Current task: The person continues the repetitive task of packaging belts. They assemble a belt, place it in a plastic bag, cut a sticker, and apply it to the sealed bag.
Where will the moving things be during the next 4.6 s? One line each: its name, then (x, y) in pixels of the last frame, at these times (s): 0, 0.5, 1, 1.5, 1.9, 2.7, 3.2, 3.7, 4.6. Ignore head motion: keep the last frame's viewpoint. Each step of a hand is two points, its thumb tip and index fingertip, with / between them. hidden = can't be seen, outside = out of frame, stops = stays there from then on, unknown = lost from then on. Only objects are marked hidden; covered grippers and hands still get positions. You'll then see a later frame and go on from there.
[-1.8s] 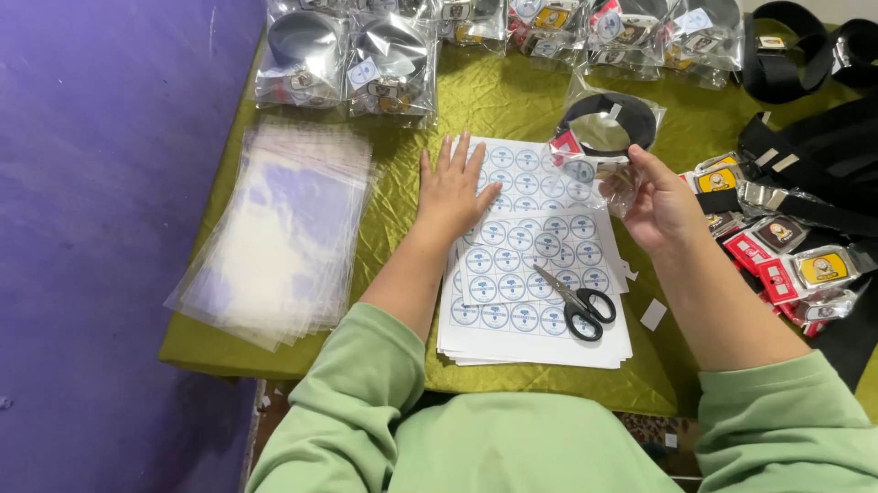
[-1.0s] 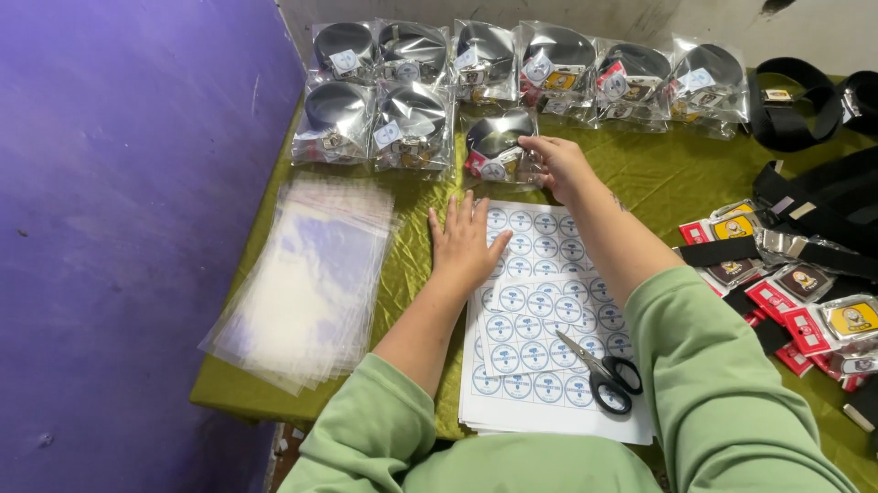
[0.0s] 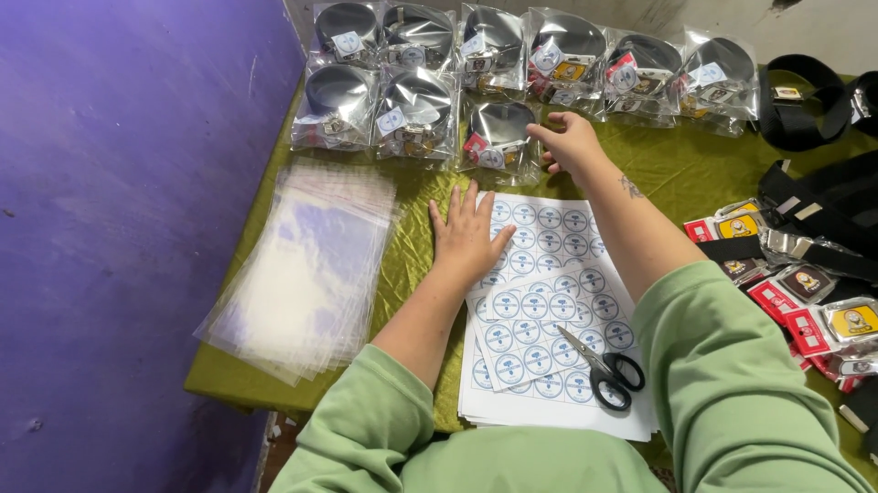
cut sheet of round blue stickers: (551, 320) (551, 320) (551, 320) (565, 319) (560, 317) (550, 300) stops
black belt with silver buckle: (783, 248) (783, 248) (783, 248) (783, 248) (783, 248) (783, 248) (816, 269) (810, 278) (775, 290)
left hand: (513, 228)/(491, 198) (513, 233)/(491, 199) (513, 235)/(491, 199) (510, 300)/(487, 262) (508, 310)/(500, 279) (509, 234)/(505, 217) (513, 242)/(510, 226) stops
right hand: (527, 128)/(553, 121) (522, 156)/(535, 125) (531, 163)/(541, 135) (614, 298)/(616, 279) (601, 379)/(610, 339) (815, 226)/(820, 180) (849, 269)/(833, 276) (785, 221)/(800, 270) (770, 264)/(755, 253)

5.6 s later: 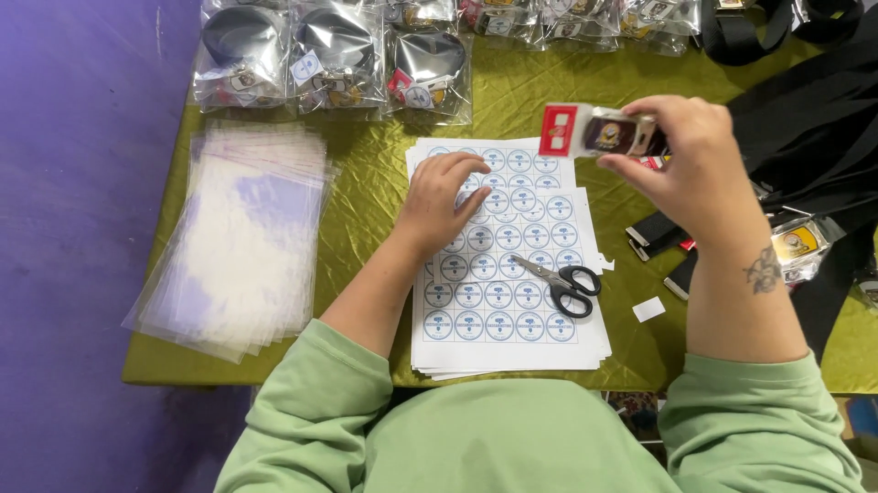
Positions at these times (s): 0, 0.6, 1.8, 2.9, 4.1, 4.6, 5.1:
black belt with brown buckle: (631, 136) (671, 160) (504, 167) (485, 198) (495, 213) (459, 160) (434, 141)
left hand: (490, 190)/(488, 174) (487, 196)/(487, 181) (410, 145)/(418, 145) (437, 168)/(450, 188) (486, 193)/(461, 211) (347, 126)/(388, 125) (286, 133)/(312, 143)
right hand: (604, 168)/(629, 115) (653, 178)/(660, 148) (570, 179)/(565, 178) (543, 200)/(542, 210) (506, 210)/(512, 203) (569, 161)/(569, 162) (590, 142)/(592, 152)

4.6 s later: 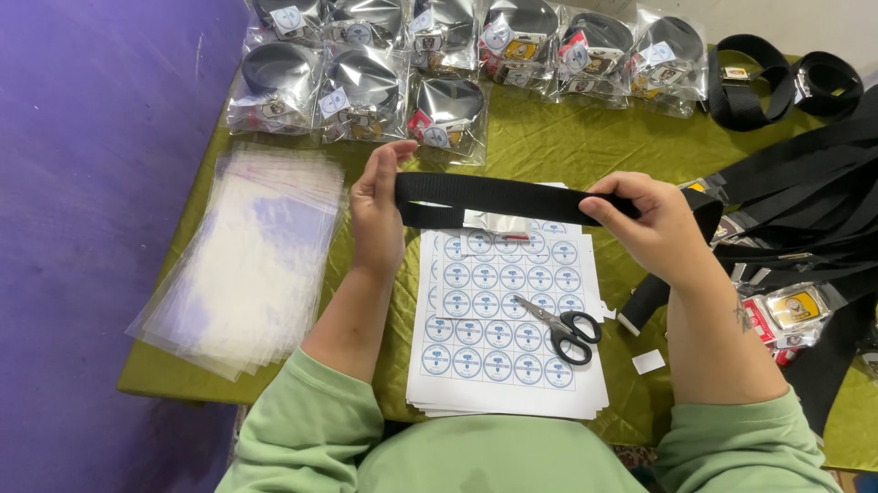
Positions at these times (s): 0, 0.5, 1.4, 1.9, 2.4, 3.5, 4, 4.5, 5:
black belt with brown buckle: (487, 193) (464, 174) (496, 237) (463, 206) (471, 228) (459, 218) (401, 227) (427, 211) (430, 208)
left hand: (387, 154)/(424, 156) (326, 155)/(349, 166) (489, 210)/(484, 237) (391, 175)/(414, 201) (485, 210)/(490, 198) (433, 199)/(444, 194) (465, 214)/(462, 240) (404, 186)/(409, 202) (406, 185)/(411, 204)
right hand: (587, 203)/(587, 204) (609, 187)/(610, 196) (552, 242)/(554, 230) (595, 222)/(597, 211) (566, 234)/(568, 224) (572, 238)/(576, 232) (570, 260)/(583, 249) (596, 230)/(597, 201) (599, 230)/(596, 185)

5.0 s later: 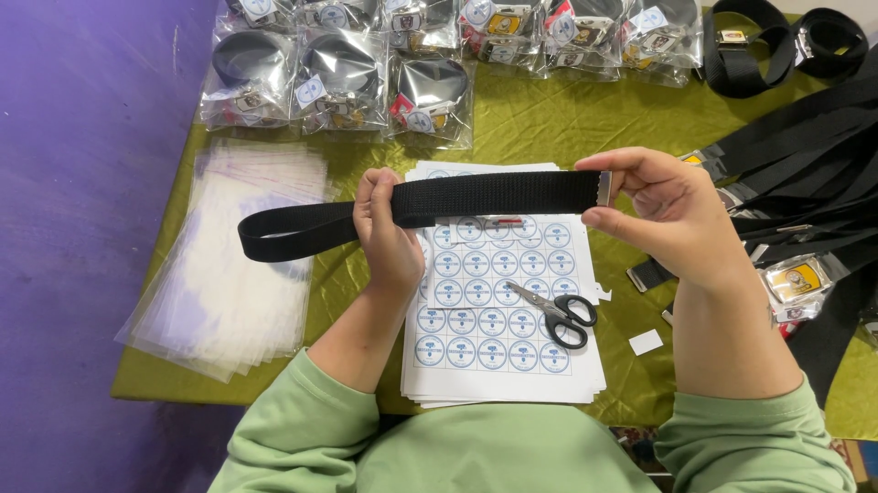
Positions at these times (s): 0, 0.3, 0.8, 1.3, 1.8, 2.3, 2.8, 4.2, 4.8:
black belt with brown buckle: (412, 200) (414, 202) (418, 202) (417, 202) (431, 212) (389, 215) (386, 215) (396, 217) (410, 208)
left hand: (386, 177)/(392, 196) (391, 178)/(399, 198) (396, 180)/(404, 198) (396, 180)/(405, 196) (415, 182)/(423, 211) (472, 211)/(469, 232) (482, 214)/(476, 228) (511, 236)/(507, 224) (524, 247)/(519, 229)
right hand: (587, 214)/(583, 167) (596, 207)/(608, 163) (596, 197)/(623, 176) (594, 197)/(619, 173) (578, 201)/(575, 154) (561, 191)/(527, 183) (546, 241)/(524, 207) (563, 220)/(559, 188) (557, 191)/(558, 170)

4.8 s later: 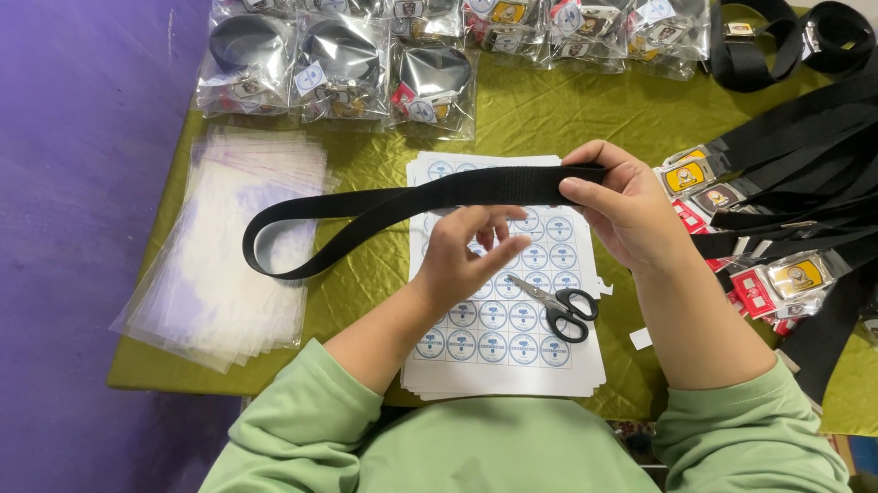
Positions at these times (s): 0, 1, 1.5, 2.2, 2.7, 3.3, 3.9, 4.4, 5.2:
black belt with brown buckle: (412, 200) (410, 202) (415, 201) (414, 202) (405, 204) (397, 204) (402, 200) (368, 201) (409, 199)
left hand: (528, 241)/(522, 223) (507, 224)/(499, 228) (514, 223)/(495, 239) (533, 231)/(516, 245) (528, 225)/(521, 215) (484, 229)/(488, 206) (517, 250)/(514, 232) (454, 200)/(450, 187) (526, 257)/(502, 224)
right hand: (562, 185)/(563, 163) (560, 180)/(556, 199) (560, 205)/(549, 200) (568, 225)/(560, 219) (586, 215)/(580, 207) (612, 180)/(607, 153) (559, 213)/(552, 212) (543, 233)/(533, 215) (572, 223)/(566, 203)

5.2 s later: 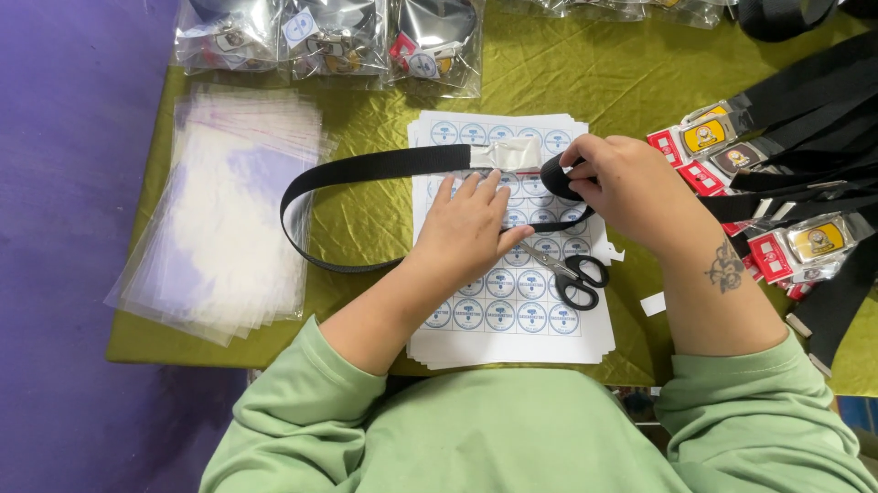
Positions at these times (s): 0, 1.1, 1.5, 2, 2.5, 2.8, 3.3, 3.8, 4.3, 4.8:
black belt with brown buckle: (405, 163) (403, 166) (400, 168) (416, 165) (420, 163) (425, 163) (442, 160) (441, 215) (466, 212) (470, 213)
left hand: (530, 224)/(504, 189) (499, 200)/(500, 191) (502, 195)/(499, 188) (521, 236)/(521, 222) (484, 239)/(510, 181) (498, 235)/(500, 172) (425, 172)/(409, 121) (395, 152)/(402, 148) (407, 166)/(412, 158) (467, 177)/(437, 150)
right hand: (579, 187)/(573, 165) (581, 196)/(576, 189) (574, 232)/(553, 230) (548, 203)/(560, 186) (548, 167)/(542, 174) (515, 196)/(509, 197) (476, 233)/(487, 206) (485, 257)/(458, 241) (530, 200)/(522, 207) (518, 201)/(507, 173)

